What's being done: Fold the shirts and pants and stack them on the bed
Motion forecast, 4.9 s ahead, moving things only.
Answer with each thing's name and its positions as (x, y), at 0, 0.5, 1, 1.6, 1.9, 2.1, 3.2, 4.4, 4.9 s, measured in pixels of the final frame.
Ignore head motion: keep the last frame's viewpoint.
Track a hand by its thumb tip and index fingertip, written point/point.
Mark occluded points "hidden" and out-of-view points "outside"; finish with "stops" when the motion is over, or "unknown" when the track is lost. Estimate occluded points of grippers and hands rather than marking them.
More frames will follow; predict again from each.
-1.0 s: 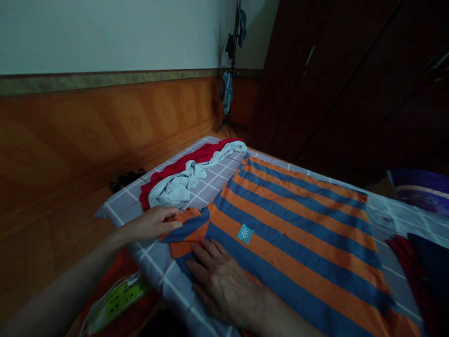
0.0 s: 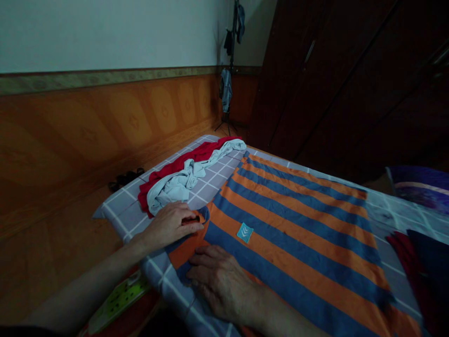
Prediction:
left hand: (203, 225)/(193, 226) (199, 208)/(199, 216) (184, 210)/(185, 206) (179, 223)/(178, 216) (180, 225)/(172, 229) (177, 222)/(174, 222) (198, 269)/(221, 254) (164, 259)/(180, 258) (169, 262)/(184, 266)
right hand: (197, 285)/(186, 287) (197, 289)/(187, 288) (188, 306)/(181, 274) (193, 262)/(202, 227) (185, 241)/(193, 211) (184, 246)/(190, 211) (220, 214)/(221, 209) (217, 213)/(219, 217) (212, 210)/(216, 212)

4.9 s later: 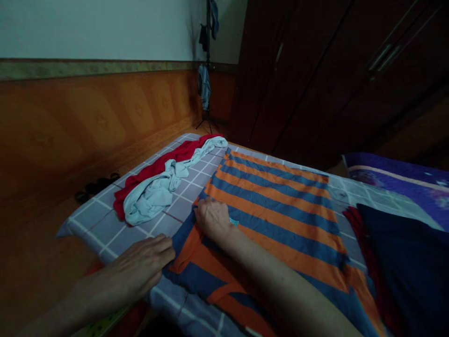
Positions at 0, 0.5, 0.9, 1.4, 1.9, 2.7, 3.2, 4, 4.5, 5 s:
orange and blue striped T-shirt: (263, 215) (263, 225) (254, 216) (254, 214) stops
right hand: (197, 209)/(202, 210) (370, 308)/(359, 299) outside (375, 325)/(380, 328) outside/(379, 332) outside outside outside/(341, 321) outside/(312, 309) outside

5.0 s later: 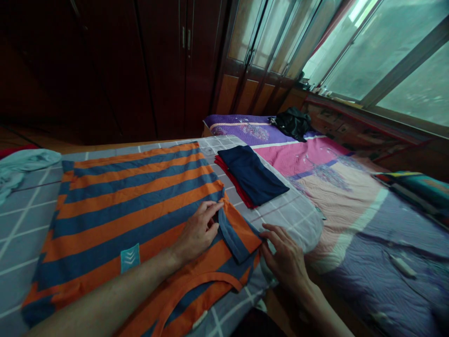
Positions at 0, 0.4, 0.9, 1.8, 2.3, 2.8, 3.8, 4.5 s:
orange and blue striped T-shirt: (147, 218) (147, 218) (148, 219) (148, 217) (148, 216) (150, 215) (163, 215) (166, 221)
left hand: (215, 223)/(225, 204) (214, 226)/(223, 216) (216, 227)/(224, 212) (223, 235)/(216, 236) (207, 261)/(201, 266) (200, 258)/(209, 256) outside/(116, 332) outside
right hand: (264, 241)/(258, 237) (266, 240)/(262, 238) (230, 227)/(227, 207) (227, 250)/(225, 252) (231, 259)/(218, 236) unknown

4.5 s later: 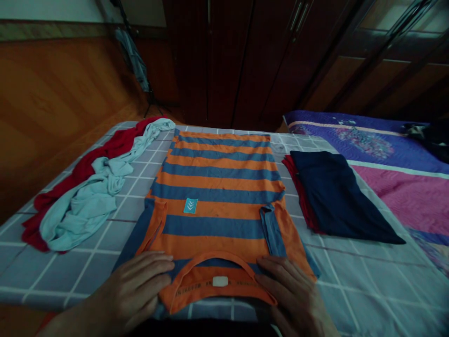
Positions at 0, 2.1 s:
left hand: (154, 283)/(171, 284) (146, 205)/(156, 211)
right hand: (272, 295)/(253, 279) (303, 238)/(295, 244)

